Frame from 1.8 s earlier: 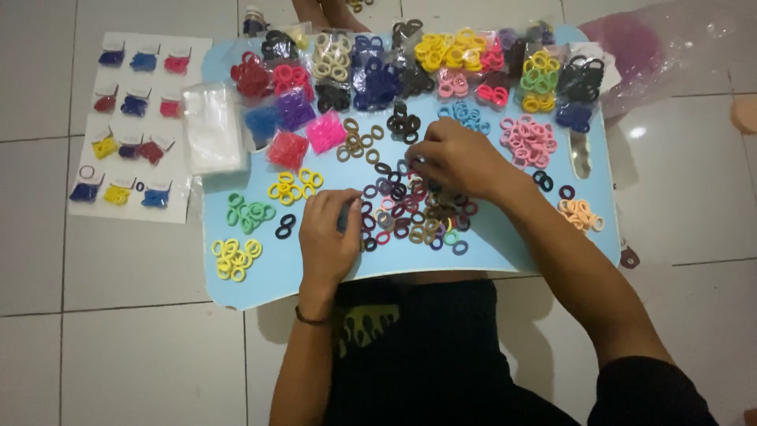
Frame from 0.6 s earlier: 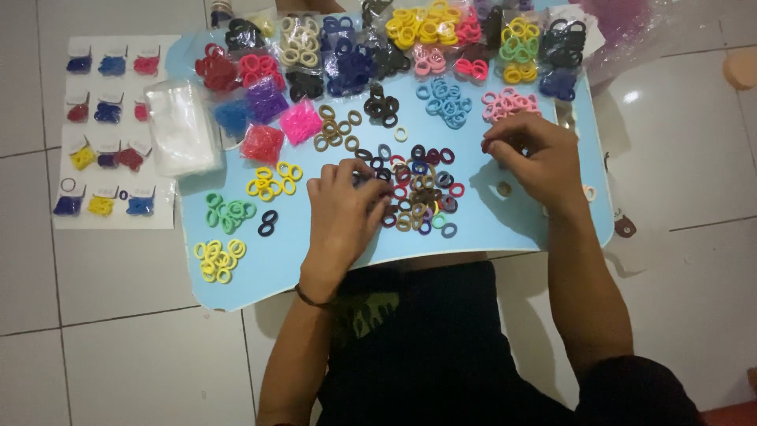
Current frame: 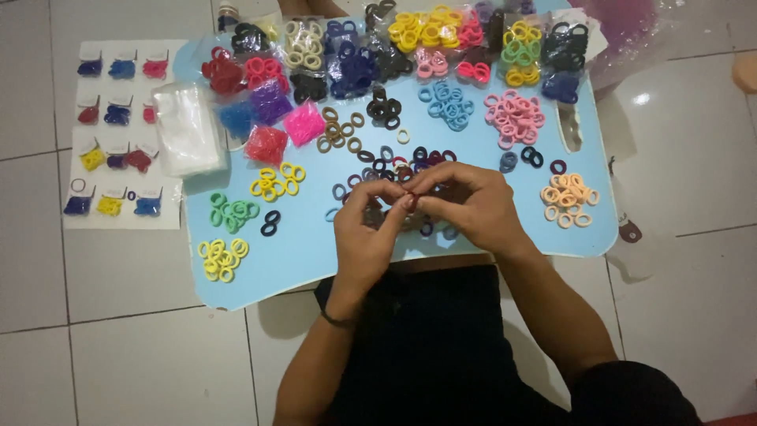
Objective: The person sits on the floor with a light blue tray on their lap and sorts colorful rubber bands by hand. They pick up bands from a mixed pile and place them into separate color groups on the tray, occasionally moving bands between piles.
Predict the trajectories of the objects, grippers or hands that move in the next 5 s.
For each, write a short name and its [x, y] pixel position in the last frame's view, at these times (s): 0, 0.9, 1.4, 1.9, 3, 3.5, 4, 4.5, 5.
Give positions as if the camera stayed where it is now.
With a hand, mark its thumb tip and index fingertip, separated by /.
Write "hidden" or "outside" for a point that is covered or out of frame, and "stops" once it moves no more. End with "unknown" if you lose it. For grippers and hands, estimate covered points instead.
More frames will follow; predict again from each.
bunch of maroon rubber bands: [409, 199] [432, 215] [452, 196] [393, 211] [399, 211] [405, 210] [411, 224] [427, 219] [581, 148]
left hand: [410, 201]/[403, 193] [395, 216]/[388, 205] [348, 197]/[346, 198] [391, 208]/[382, 198] [393, 211]/[396, 199] [404, 218]/[392, 211] [396, 219]/[386, 230] [428, 228]/[413, 230] [323, 206]/[304, 184]
right hand: [417, 206]/[418, 194] [440, 218]/[438, 206] [459, 202]/[457, 188] [398, 216]/[399, 204] [407, 216]/[404, 204] [409, 216]/[405, 200] [415, 233]/[417, 229] [433, 220]/[433, 215] [589, 148]/[579, 134]

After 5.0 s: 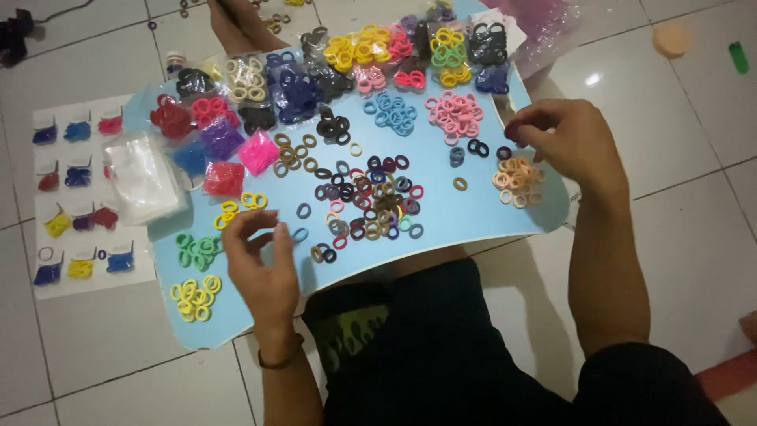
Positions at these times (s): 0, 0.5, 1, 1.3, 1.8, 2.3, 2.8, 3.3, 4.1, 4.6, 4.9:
bunch of maroon rubber bands: [516, 133] [493, 148] [496, 145] stops
dark purple rubber bands: hidden hidden hidden [399, 162] [399, 162] [399, 162] [400, 167] [386, 171] [436, 150] [494, 151] [496, 155]
right hand: [526, 131]/[514, 120] [497, 139]/[488, 140] [513, 153]/[514, 148] [504, 157]/[512, 155] [518, 136]/[519, 130] [433, 182]/[420, 169] [408, 167]/[407, 164] [398, 173]/[398, 169] [438, 156]/[443, 151] [506, 157]/[496, 146] [508, 154]/[500, 145]

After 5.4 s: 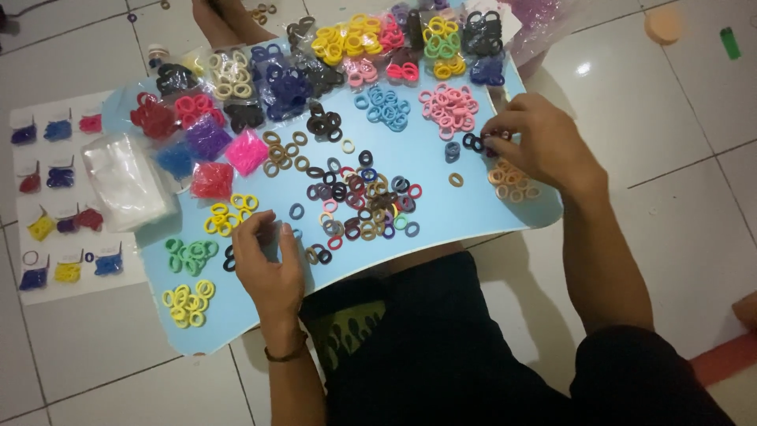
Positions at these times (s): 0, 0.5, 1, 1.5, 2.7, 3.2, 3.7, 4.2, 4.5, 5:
pair of black rubber bands: [473, 142] [471, 145] [468, 139] [433, 135] [423, 143] [432, 143] stops
pile of mixed-color rubber bands: [364, 202] [364, 202] [364, 202] [364, 202] [364, 202] [364, 202] [350, 210] [342, 215] [342, 219] [358, 218]
left hand: [286, 229]/[270, 212] [287, 229]/[272, 212] [288, 230]/[272, 213] [287, 230]/[273, 215] [287, 233]/[273, 216] [289, 234]/[275, 217] [304, 233]/[293, 215] [330, 243]/[316, 222] [328, 242]/[314, 221] [317, 237]/[310, 220]
right hand: [495, 144]/[488, 135] [483, 144]/[470, 142] [474, 139]/[471, 138] [440, 139]/[438, 134] [426, 140]/[423, 140] [449, 135]/[442, 131] [364, 248]/[346, 174] [344, 264]/[314, 193] [342, 265]/[314, 201] [350, 195]/[339, 177]

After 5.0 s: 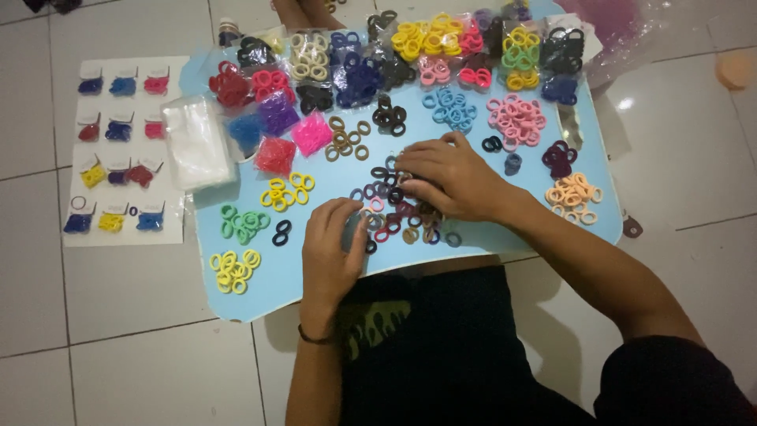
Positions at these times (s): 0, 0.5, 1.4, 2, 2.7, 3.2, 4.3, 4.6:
pile of mixed-color rubber bands: [405, 211] [410, 209] [410, 209] [417, 207] [422, 201] [413, 189] [420, 201] [424, 197]
left hand: [367, 223]/[362, 205] [342, 217]/[348, 201] [364, 242]/[363, 227] [440, 247]/[400, 176] [462, 230]/[443, 176] [452, 208]/[449, 195] [415, 190]/[418, 184] [415, 189]/[415, 185]
right hand: [405, 186]/[394, 167] [406, 152]/[400, 147] [410, 153]/[402, 154] [415, 145]/[404, 151] [465, 114]/[426, 129] [470, 110]/[432, 130] [456, 113]/[425, 130] [449, 116]/[423, 133]

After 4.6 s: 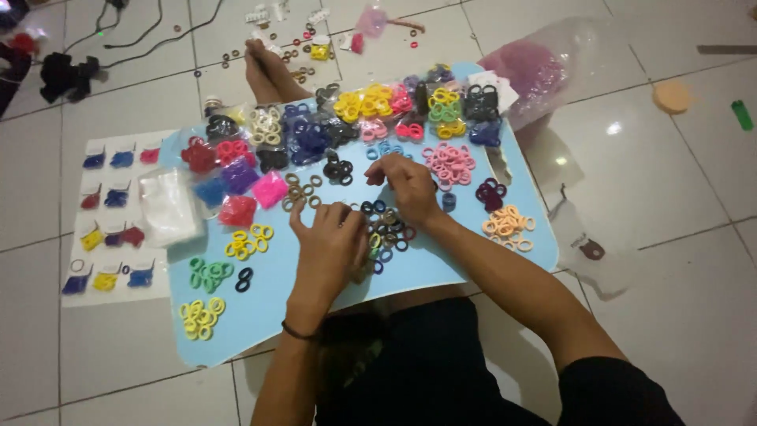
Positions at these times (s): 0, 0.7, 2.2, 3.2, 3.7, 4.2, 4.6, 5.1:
pile of mixed-color rubber bands: [382, 233] [366, 245] [373, 235] [378, 233] [380, 228] [378, 222] [359, 233] [363, 234]
left hand: [365, 226]/[363, 222] [347, 215]/[347, 214] [388, 252]/[378, 220] [386, 251]/[377, 216] [411, 272]/[372, 206] [397, 237]/[389, 217] [339, 233]/[329, 205] [353, 239]/[346, 219]
right hand: [386, 160]/[368, 177] [353, 201]/[357, 214] [360, 188]/[362, 198] [374, 171]/[372, 184] [377, 168]/[375, 185] [384, 163]/[379, 184] stops

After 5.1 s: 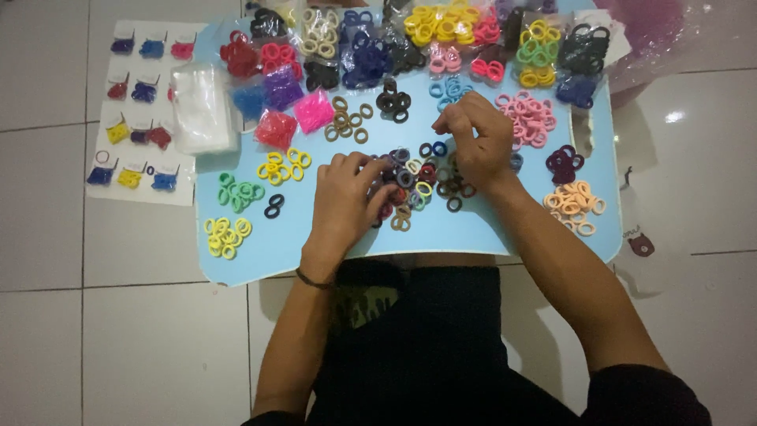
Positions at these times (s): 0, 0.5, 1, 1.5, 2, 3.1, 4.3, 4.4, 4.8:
brown rubber band: hidden hidden hidden hidden [359, 202] [363, 188] [349, 136] stops
left hand: [393, 189]/[390, 166] [372, 178]/[371, 157] [393, 212]/[393, 194] [384, 190]/[376, 184] [360, 210]/[359, 200] [366, 211]/[372, 193] [354, 146]/[355, 133] [381, 193]/[389, 181] [402, 241]/[410, 234]

